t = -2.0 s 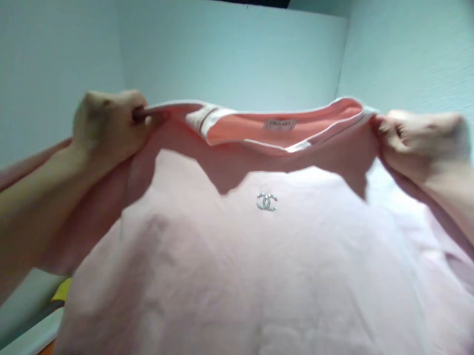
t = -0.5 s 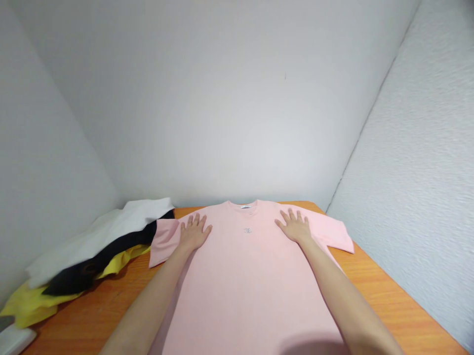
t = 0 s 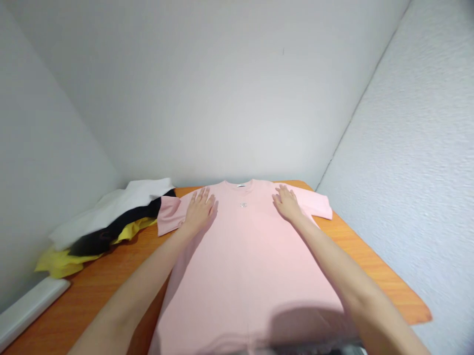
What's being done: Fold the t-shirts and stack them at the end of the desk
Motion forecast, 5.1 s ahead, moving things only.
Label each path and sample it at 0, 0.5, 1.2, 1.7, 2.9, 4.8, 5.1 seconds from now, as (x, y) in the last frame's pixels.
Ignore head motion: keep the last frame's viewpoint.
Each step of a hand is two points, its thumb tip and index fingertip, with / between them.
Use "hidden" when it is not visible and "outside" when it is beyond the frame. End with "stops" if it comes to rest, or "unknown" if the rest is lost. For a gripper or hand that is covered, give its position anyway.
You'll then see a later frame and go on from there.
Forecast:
pink t-shirt: (246, 254) (249, 258) (253, 258) (256, 261) (251, 270) (243, 278) (231, 275)
left hand: (212, 206)/(213, 196) (209, 265)/(204, 242) (219, 304)/(217, 269) (217, 310)/(217, 276) outside/(363, 349) unknown
right hand: (275, 197)/(277, 191) (298, 272)/(300, 244) (314, 294)/(316, 260) (326, 299)/(325, 267) (367, 305)/(365, 328) (205, 194)/(204, 189) (195, 205)/(192, 207)

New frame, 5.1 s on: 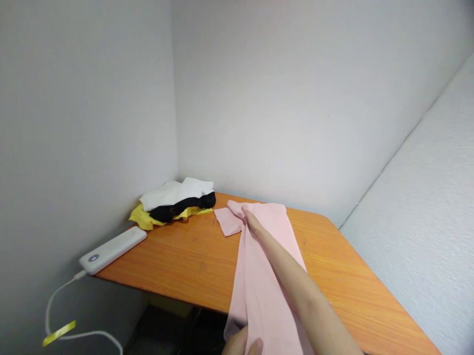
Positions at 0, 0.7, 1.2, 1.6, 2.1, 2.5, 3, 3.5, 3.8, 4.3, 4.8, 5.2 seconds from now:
pink t-shirt: (261, 271) (265, 278) (271, 281) (270, 271) (269, 280) (267, 266) (266, 257) (263, 254) stops
right hand: (243, 207)/(236, 208) (253, 216)/(246, 215) (276, 241)/(277, 231) (284, 256)/(282, 243) (284, 261)/(283, 246) (283, 250)/(282, 239) (274, 219)/(280, 213) (255, 224)/(258, 214) (249, 229)/(252, 216) (249, 231)/(253, 216) (248, 228)/(248, 217) (249, 228)/(248, 219)

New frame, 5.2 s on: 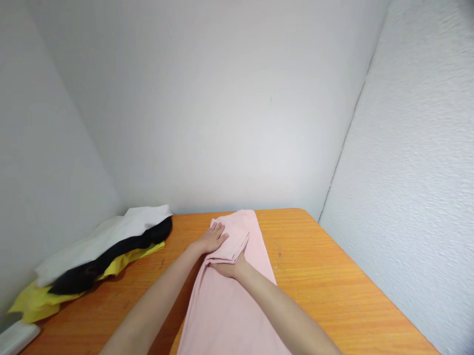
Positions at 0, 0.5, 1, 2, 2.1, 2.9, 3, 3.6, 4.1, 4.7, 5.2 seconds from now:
pink t-shirt: (233, 288) (238, 287) (232, 284) (223, 319) (222, 324) (220, 345) (221, 345) outside outside outside (231, 302)
left hand: (228, 236)/(224, 227) (228, 240)/(224, 228) (221, 233)/(220, 223) (213, 266)/(218, 250) (210, 286)/(216, 266) outside outside outside unknown
right hand: (206, 260)/(208, 245) (187, 299)/(202, 268) unknown

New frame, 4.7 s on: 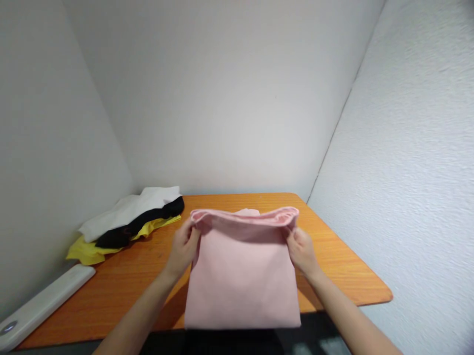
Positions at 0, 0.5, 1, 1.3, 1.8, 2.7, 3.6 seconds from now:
pink t-shirt: (243, 268) (240, 254) (239, 254) (238, 249) (238, 249) (240, 272) (324, 260)
left hand: (199, 225)/(204, 222) (214, 224)/(211, 223) (216, 231)/(212, 223) (237, 264)/(236, 247) (236, 265)/(235, 246) (234, 237)/(229, 225) (341, 280)/(318, 256)
right hand: (284, 229)/(276, 233) (260, 223)/(264, 224) (256, 233)/(263, 225) (239, 273)/(246, 248) (239, 273)/(245, 248) (287, 281)/(296, 286) (382, 275)/(385, 278)

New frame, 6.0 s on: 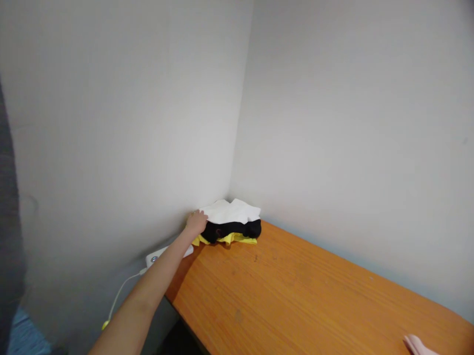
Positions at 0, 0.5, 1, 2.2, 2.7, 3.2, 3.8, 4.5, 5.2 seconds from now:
white t-shirt: (230, 211) (254, 240) (282, 282) outside outside hidden (300, 334) (299, 336) (307, 342)
left hand: (207, 220)/(208, 220) (293, 250)/(288, 255) outside/(317, 353) (283, 295)/(280, 304) (261, 187)/(253, 184) (241, 156)/(227, 148) (249, 225)/(249, 225) (246, 229)/(247, 226) (257, 217)/(255, 216)

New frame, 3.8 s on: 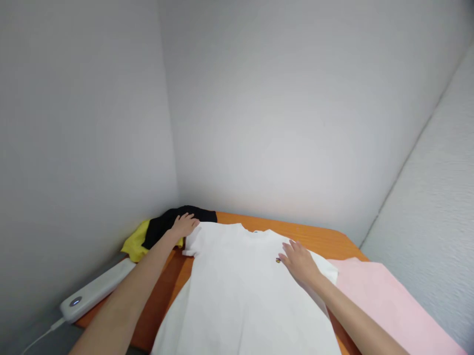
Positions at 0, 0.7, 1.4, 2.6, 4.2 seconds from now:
left hand: (199, 220)/(199, 221) (199, 226)/(199, 222) (205, 211)/(205, 211) (171, 313)/(170, 327) (226, 324)/(226, 294)
right hand: (281, 254)/(284, 244) (279, 255)/(282, 244) (313, 242)/(311, 242) (206, 239)/(211, 238) (282, 297)/(287, 275)

